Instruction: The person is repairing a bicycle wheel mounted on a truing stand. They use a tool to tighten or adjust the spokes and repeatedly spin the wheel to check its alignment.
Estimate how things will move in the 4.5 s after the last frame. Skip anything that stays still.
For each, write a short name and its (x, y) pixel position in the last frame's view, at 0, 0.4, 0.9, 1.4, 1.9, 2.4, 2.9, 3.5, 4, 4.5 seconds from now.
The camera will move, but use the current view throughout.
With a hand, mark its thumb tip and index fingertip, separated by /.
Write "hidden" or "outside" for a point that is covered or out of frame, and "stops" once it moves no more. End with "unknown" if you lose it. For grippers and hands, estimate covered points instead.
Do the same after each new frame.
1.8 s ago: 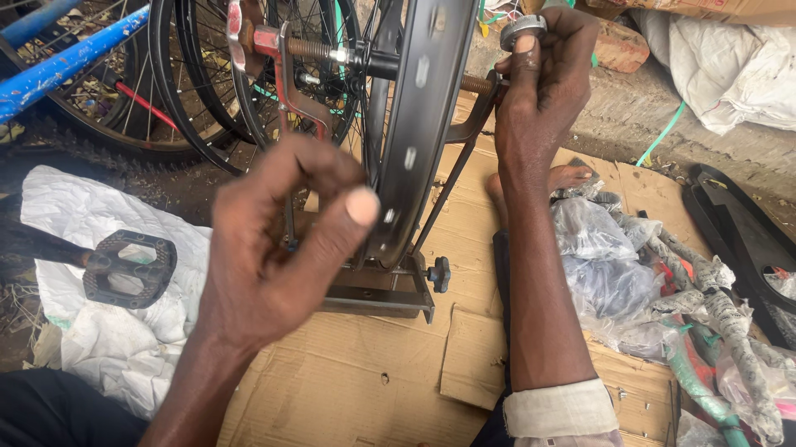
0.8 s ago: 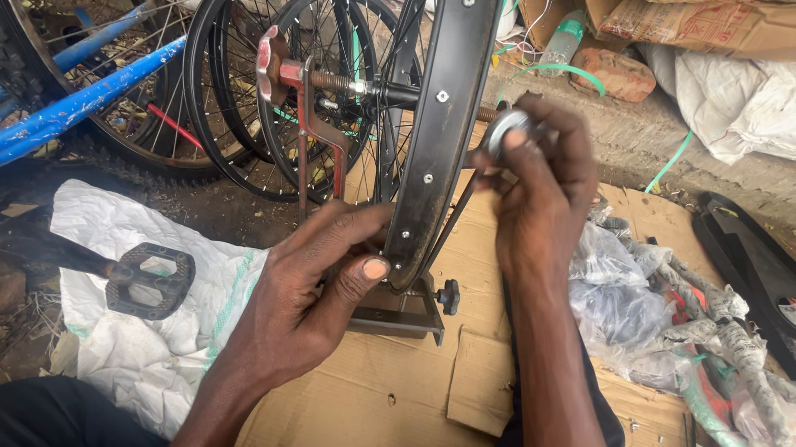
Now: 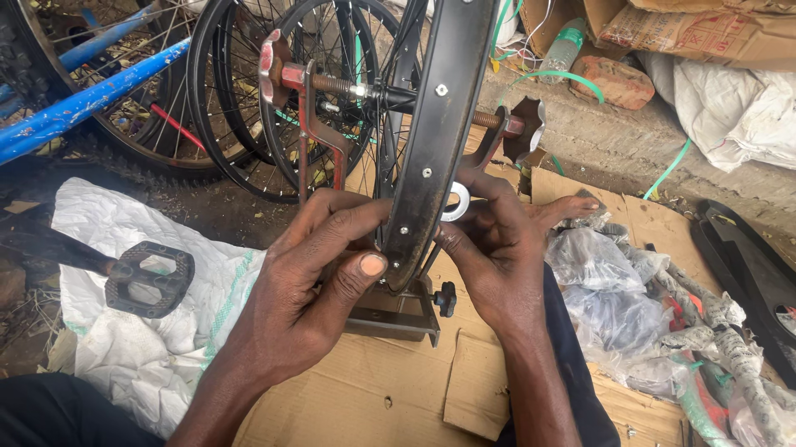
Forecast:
black spoked bicycle wheel: (437, 130) (439, 126) (434, 148) (447, 102) (456, 142) (446, 145) (453, 123) (457, 119) (457, 124) (473, 80)
round silver spoke wrench: (454, 201) (454, 208) (439, 171) (424, 131) (406, 87) hidden hidden (431, 85) (426, 45) (433, 82)
left hand: (382, 261)/(392, 208) (382, 257)/(395, 202) (411, 218)/(398, 172) (437, 137)/(414, 127) (446, 91)/(411, 25) (434, 84)/(431, 51) (410, 52)/(455, 122) (411, 57)/(464, 62) (415, 218)/(414, 185) (451, 112)/(432, 38)
right hand: (434, 230)/(454, 178) (434, 240)/(441, 180) (419, 184)/(444, 148) (440, 136)/(455, 103) (446, 90)/(433, 68) (436, 105)/(460, 91) (422, 124)/(450, 59) (411, 118)/(464, 55) (422, 74)/(463, 62) (461, 116)/(466, 80)

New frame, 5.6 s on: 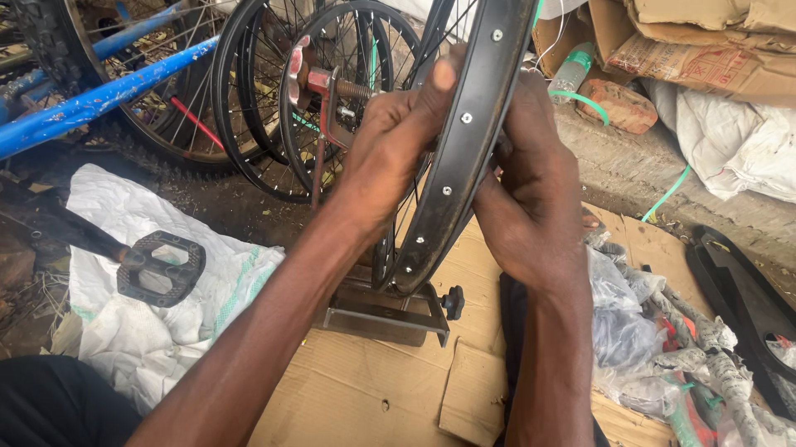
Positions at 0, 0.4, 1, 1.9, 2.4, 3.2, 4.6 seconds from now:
black spoked bicycle wheel: (463, 137) (465, 136) (478, 135) (484, 91) (489, 91) (498, 97) (474, 168)
round silver spoke wrench: (442, 107) (439, 112) hidden hidden hidden (446, 97) (595, 97)
left hand: (439, 85)/(469, 138) (407, 87)/(459, 108) (447, 94)/(473, 104) (479, 112)/(455, 82) (467, 125)/(459, 28) (478, 84)/(476, 6) (471, 152)/(482, 79)
right hand: (457, 162)/(468, 85) (413, 132)/(469, 116) (483, 118)/(492, 102) (500, 121)/(497, 113) (484, 111)/(492, 112) (456, 123)/(492, 81) (567, 104)/(580, 108)

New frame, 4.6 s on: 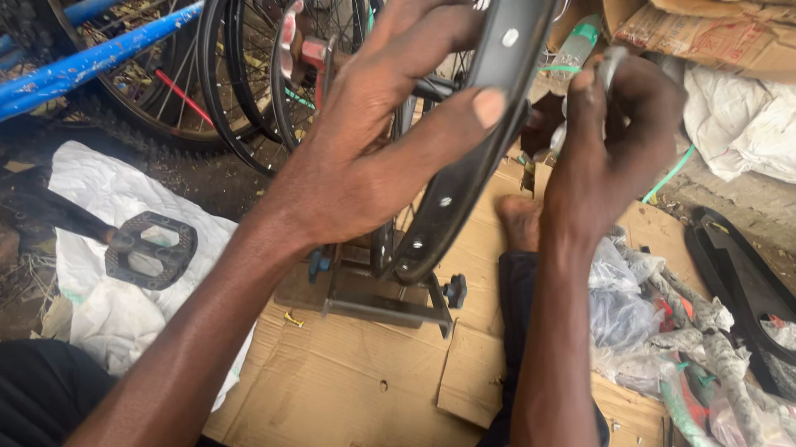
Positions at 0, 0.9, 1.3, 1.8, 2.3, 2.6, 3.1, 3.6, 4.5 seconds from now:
black spoked bicycle wheel: (479, 143) (453, 152) (454, 153) (452, 153) (452, 152) (453, 152) (454, 149) (458, 147) (459, 122)
round silver spoke wrench: (608, 68) (560, 80) (560, 80) (562, 81) (561, 82) (562, 82) (562, 83) (561, 84) (491, 176)
left hand: (477, 124)/(490, 43) (416, 219)/(386, 209) (422, 225)/(393, 218) (424, 232)/(394, 227) (425, 234)/(393, 231) (426, 238)/(394, 236) (427, 232)/(400, 241) (418, 228)/(420, 219) (404, 258)/(392, 257)
right hand: (577, 76)/(591, 80) (552, 79)/(562, 86) (552, 78)/(560, 87) (552, 79)/(559, 90) (552, 80)/(560, 91) (553, 79)/(559, 91) (554, 80)/(561, 89) (552, 81)/(560, 92) (479, 198)/(514, 174)

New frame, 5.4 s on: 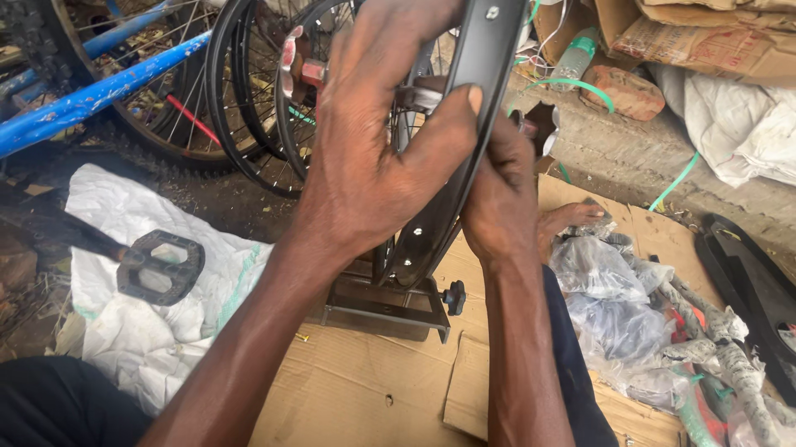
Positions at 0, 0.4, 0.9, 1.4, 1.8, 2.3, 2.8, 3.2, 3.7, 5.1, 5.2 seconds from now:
black spoked bicycle wheel: (476, 81) (462, 149) (466, 141) (461, 138) (457, 139) (452, 130) (484, 63) (489, 52) (482, 44) (466, 117) (461, 111)
round silver spoke wrench: (423, 98) (429, 97) (441, 112) (442, 94) (468, 91) (502, 87) (462, 79) (436, 74) hidden (461, 16) (457, 6)
left hand: (460, 105)/(446, 21) (456, 89)/(455, 48) (411, 103)/(456, 96) (427, 94)/(463, 120) (429, 78)/(450, 96) (433, 173)/(439, 135) (454, 93)/(449, 12) (470, 76)/outside (460, 73)/(454, 42) (441, 163)/(436, 78) (440, 154)/(430, 70)
right hand: (464, 118)/(449, 99) (453, 106)/(472, 84) (460, 116)/(471, 99) (466, 131)/(477, 97) (445, 125)/(474, 87) (505, 84)/(513, 64) (462, 91)/(467, 71) (499, 90)/(469, 85) (435, 93)/(479, 93) (470, 58)/outside (458, 49)/outside

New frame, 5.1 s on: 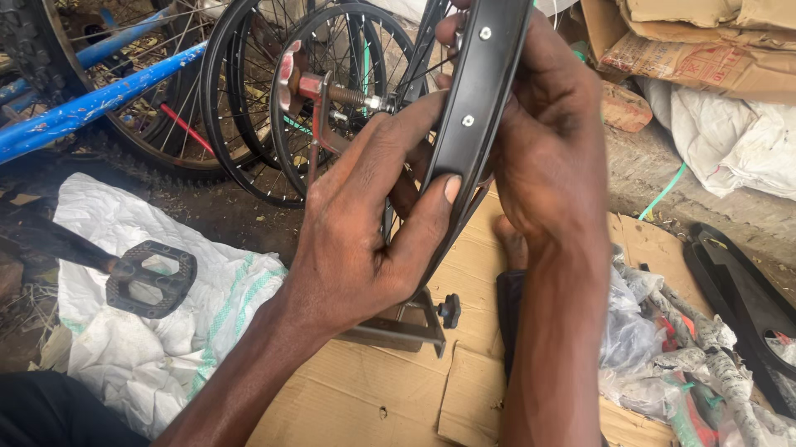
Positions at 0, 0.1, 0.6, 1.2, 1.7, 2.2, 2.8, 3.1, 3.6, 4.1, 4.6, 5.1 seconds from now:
black spoked bicycle wheel: (463, 139) (458, 133) (473, 108) (481, 89) (462, 143) (456, 140) (455, 145) (463, 140) (464, 143) (479, 80) stops
round silver spoke wrench: (458, 40) (454, 30) (512, 94) (475, 105) (439, 116) (435, 126) (430, 139) (440, 119) (437, 93) (436, 90) (436, 87) (440, 75)
left hand: (438, 183)/(433, 100) (437, 174)/(427, 93) (454, 143)/(438, 50) (465, 118)/(455, 31) (435, 122)/(459, 119) (420, 98)/(453, 159) (421, 101)/(438, 127) (411, 234)/(411, 223) (430, 221)/(426, 210) (457, 109)/(433, 43) (449, 116)/(446, 29) (453, 114)/(452, 32)
right hand: (466, 79)/(469, 18) (454, 71)/(463, 7) (475, 122)/(513, 80) (465, 113)/(458, 88) (439, 141)/(463, 101) (425, 150)/(445, 93) (394, 177)/(444, 73) (428, 136)/(453, 91) (462, 102)/(466, 79) (462, 130)/(465, 103) (451, 125)/(457, 92) (423, 119)/(468, 78)

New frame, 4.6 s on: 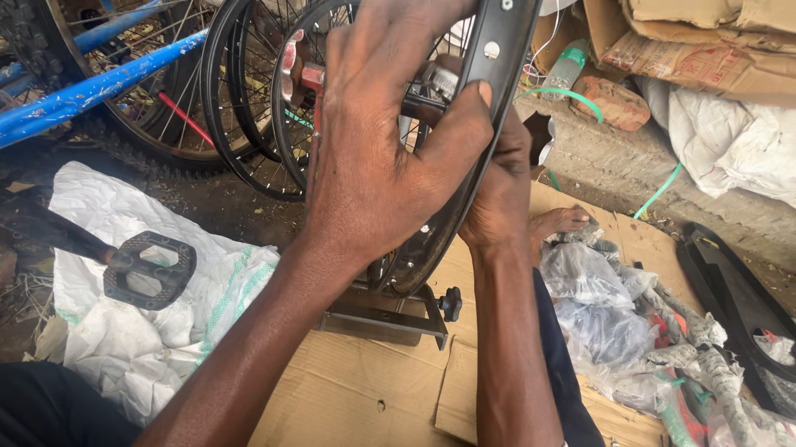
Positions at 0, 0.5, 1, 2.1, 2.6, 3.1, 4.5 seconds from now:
black spoked bicycle wheel: (489, 72) (487, 77) (465, 136) (475, 120) (442, 161) (444, 164) (453, 159)
round silver spoke wrench: (442, 81) (448, 68) (458, 56) (571, 101) (546, 94) stops
left hand: (457, 110)/(458, 21) (462, 107)/(463, 25) (431, 57)/(472, 95) (459, 172)/(441, 56) (363, 223)/(373, 218) (415, 247)/(387, 220) (437, 225)/(411, 168)
right hand: (455, 119)/(462, 87) (429, 112)/(475, 72) (477, 104)/(481, 83) (540, 118)/(552, 124) (530, 101)/(544, 109) (527, 99)/(540, 111) (525, 102)/(539, 112)

